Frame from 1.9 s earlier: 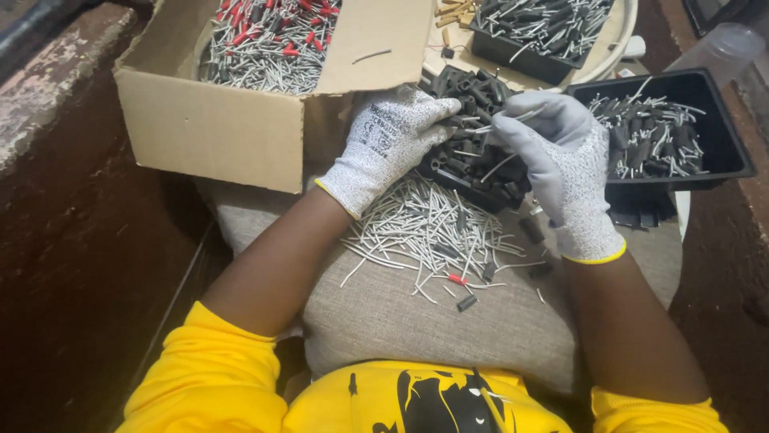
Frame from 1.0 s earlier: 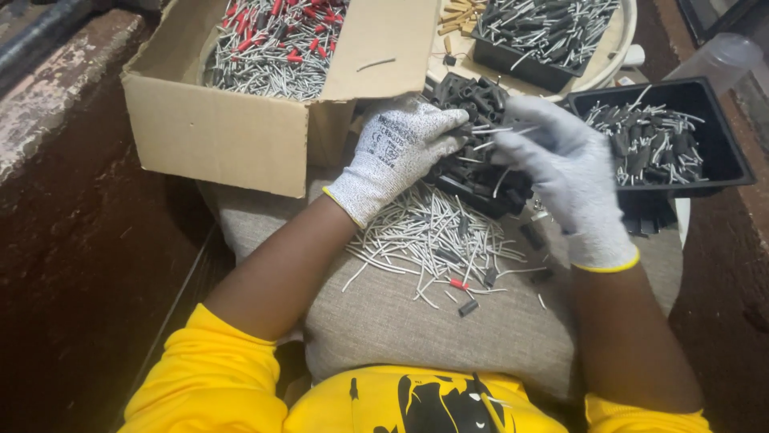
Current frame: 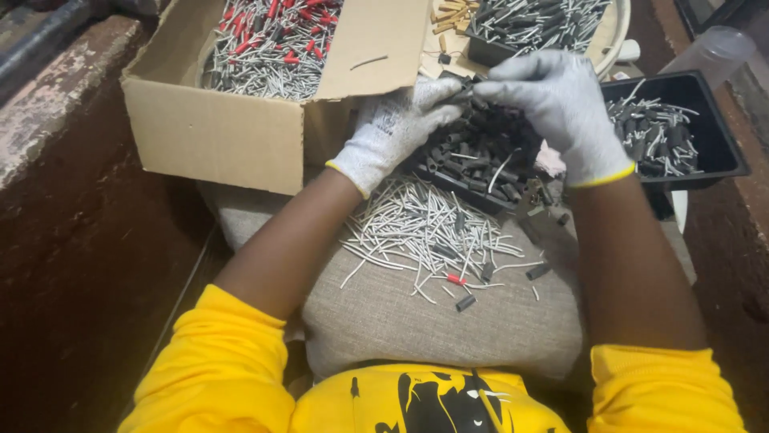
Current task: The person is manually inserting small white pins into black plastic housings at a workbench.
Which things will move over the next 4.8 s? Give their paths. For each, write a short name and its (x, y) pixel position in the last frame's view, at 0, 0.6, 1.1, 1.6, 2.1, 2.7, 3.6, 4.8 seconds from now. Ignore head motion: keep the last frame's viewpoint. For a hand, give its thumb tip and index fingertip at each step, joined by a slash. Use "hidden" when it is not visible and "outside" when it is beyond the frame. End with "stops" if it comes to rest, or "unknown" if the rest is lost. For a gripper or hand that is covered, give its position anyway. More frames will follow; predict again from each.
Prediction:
black plastic sleeve: (464, 93) (463, 95) (468, 105) (470, 98) (487, 87) (486, 89) hidden hidden
left hand: (457, 111)/(458, 84) (457, 108)/(457, 79) (460, 115)/(467, 91) (465, 109)/(471, 83) (460, 98)/(466, 76) (474, 104)/(478, 77) (454, 96)/(445, 68) (432, 118)/(436, 84)
right hand: (476, 91)/(492, 79) (491, 74)/(491, 67) (485, 102)/(484, 89) (480, 108)/(483, 88) (507, 90)/(510, 78) (500, 89)/(502, 76) (680, 99)/(690, 88) (707, 128)/(713, 116)

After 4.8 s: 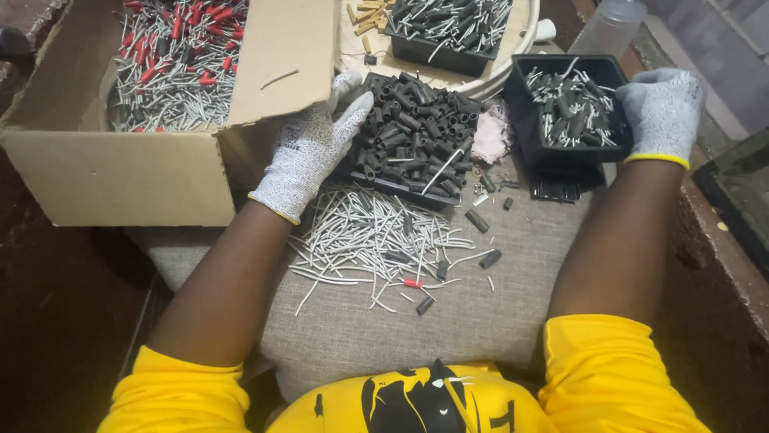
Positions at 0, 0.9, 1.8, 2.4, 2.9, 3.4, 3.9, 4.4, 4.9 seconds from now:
short white wire pin: hidden hidden (346, 235) (421, 128) (421, 109) (420, 86) (406, 91) (418, 94) (408, 92)
left hand: (363, 128)/(362, 92) (363, 112)/(345, 86) (364, 117)/(356, 102) (400, 154)/(380, 151) (401, 127)/(392, 122) (395, 121)/(382, 121) (390, 118)/(392, 94) (388, 121)/(389, 100) (392, 125)/(392, 105)
right hand: (624, 101)/(628, 90) (577, 38)/(595, 37) (357, 233)/(361, 232) (428, 145)/(420, 134) (431, 130)/(432, 121) (462, 57)/(475, 62) (416, 95)/(426, 86) (438, 80)/(432, 66) (409, 103)/(413, 92)

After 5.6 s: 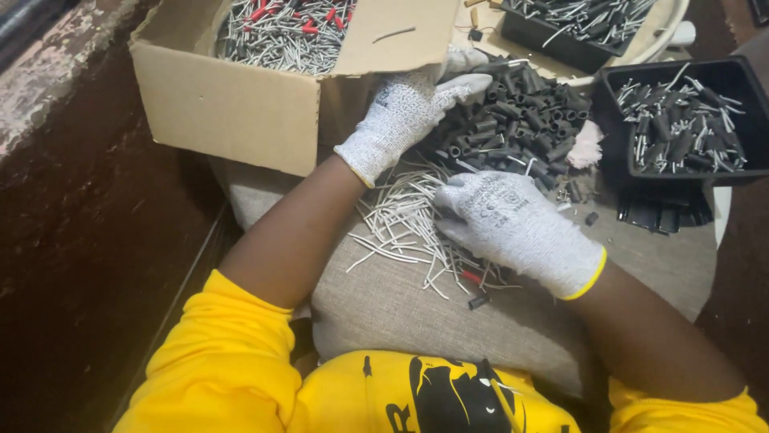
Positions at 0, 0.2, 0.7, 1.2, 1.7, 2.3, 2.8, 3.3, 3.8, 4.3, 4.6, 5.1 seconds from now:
black plastic sleeve: (490, 67) (494, 69) (492, 70) (494, 70) (489, 74) (501, 89) (512, 103) (514, 82) (576, 58) hidden hidden hidden
short white wire pin: (513, 63) (517, 64) (514, 67) (515, 65) (511, 70) (528, 85) (529, 102) (536, 85) hidden hidden hidden hidden
left hand: (481, 91)/(471, 66) (464, 97)/(473, 64) (477, 92)/(481, 59) (450, 105)/(452, 75) (468, 106)/(468, 78) (492, 101)/(497, 83) (500, 115)/(512, 102) (497, 99)/(491, 93) (516, 102)/(508, 45) (470, 89)/(458, 69) (470, 87)/(460, 76) (501, 112)/(519, 80)
right hand: (437, 223)/(450, 211) (448, 219)/(445, 214) (507, 157)/(503, 110) (443, 221)/(454, 198) (448, 194)/(439, 190) (569, 86)/(559, 87) (551, 115)/(550, 100) (535, 119)/(560, 59) (591, 80)/(604, 58) (726, 115)/(730, 113) (508, 120)/(512, 88) (516, 118)/(538, 91)

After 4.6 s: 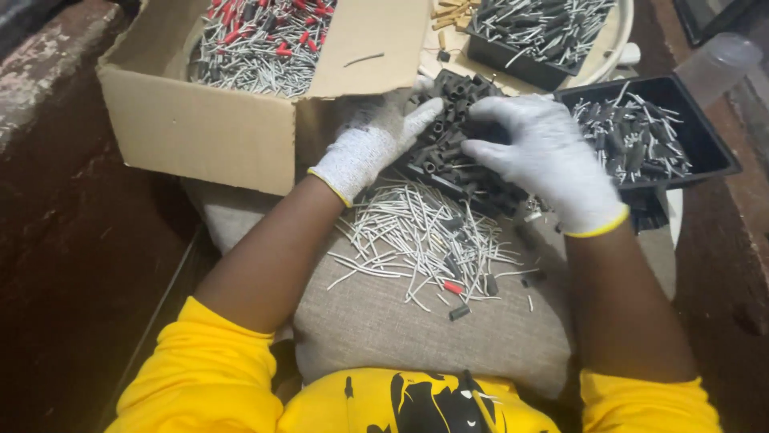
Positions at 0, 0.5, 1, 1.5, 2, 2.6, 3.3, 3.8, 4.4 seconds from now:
short white wire pin: hidden hidden hidden hidden (489, 90) (481, 103) (483, 115) (467, 103) (468, 109)
left hand: (440, 107)/(429, 96) (469, 130)/(484, 101) (450, 100)/(444, 74) (451, 122)/(457, 90) (463, 121)/(460, 102) (452, 115)/(457, 91) (458, 123)/(464, 94) (450, 117)/(453, 90) (449, 120)/(453, 95)
right hand: (476, 138)/(478, 107) (483, 136)/(501, 112) (423, 219)/(448, 212) (424, 225)/(412, 209) (509, 100)/(514, 84) (507, 100)/(500, 103) (473, 119)/(467, 95) (451, 207)/(443, 201) (436, 211)/(436, 209)

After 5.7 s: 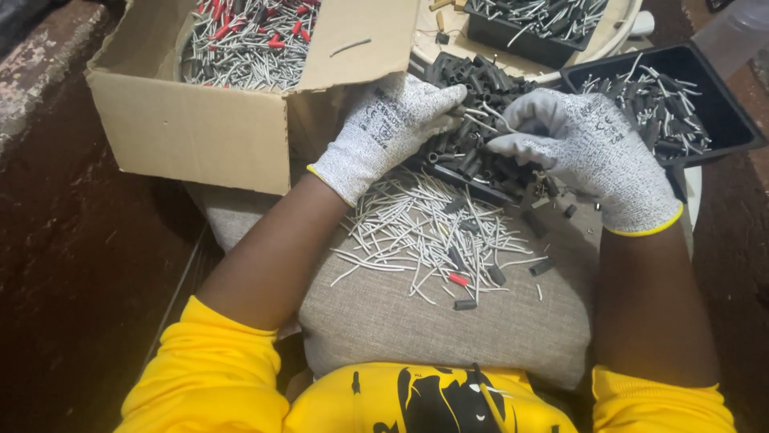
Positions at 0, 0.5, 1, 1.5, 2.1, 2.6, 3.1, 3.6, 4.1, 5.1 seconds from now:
black plastic sleeve: (457, 111) (458, 115) (470, 114) (458, 106) (461, 106) (467, 97) (473, 103) (482, 96) (479, 102) hidden
short white wire pin: (476, 113) (476, 117) (484, 113) (477, 104) (478, 104) (483, 97) (487, 103) (498, 98) hidden hidden
short white wire pin: (481, 124) (477, 121) (484, 118) (476, 110) (478, 111) (483, 102) (489, 106) (498, 102) hidden hidden
left hand: (451, 119)/(458, 95) (457, 126)/(468, 96) (462, 123)/(473, 100) (453, 118)/(461, 90) (458, 118)/(462, 88) (467, 108)/(467, 69) (477, 117)/(476, 85) (478, 109)/(479, 76) (484, 115)/(485, 56) (431, 89)/(404, 72)
right hand: (493, 145)/(504, 138) (488, 131)/(497, 114) (499, 88)/(502, 94) (515, 85)/(547, 71) (495, 96)/(499, 95) (497, 84)/(494, 59) (509, 78)/(511, 70) (515, 82)/(510, 65) (487, 111)/(499, 94) unknown

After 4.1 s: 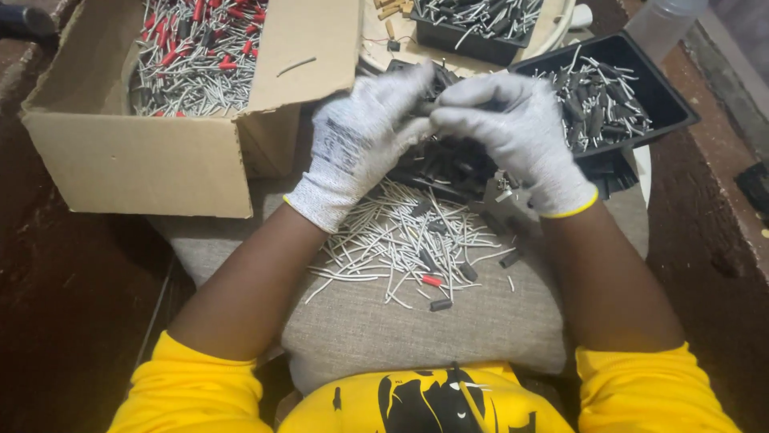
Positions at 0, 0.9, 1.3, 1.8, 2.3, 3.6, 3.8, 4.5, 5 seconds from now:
short white wire pin: hidden hidden hidden hidden hidden hidden (394, 177) (444, 96) (440, 114)
left hand: (435, 121)/(426, 65) (385, 98)/(357, 85) (402, 110)/(389, 112) (397, 106)/(390, 100) (424, 129)/(423, 108) (410, 117)/(405, 105) (415, 120)/(401, 112) (414, 119)/(413, 111) (417, 123)/(417, 110)

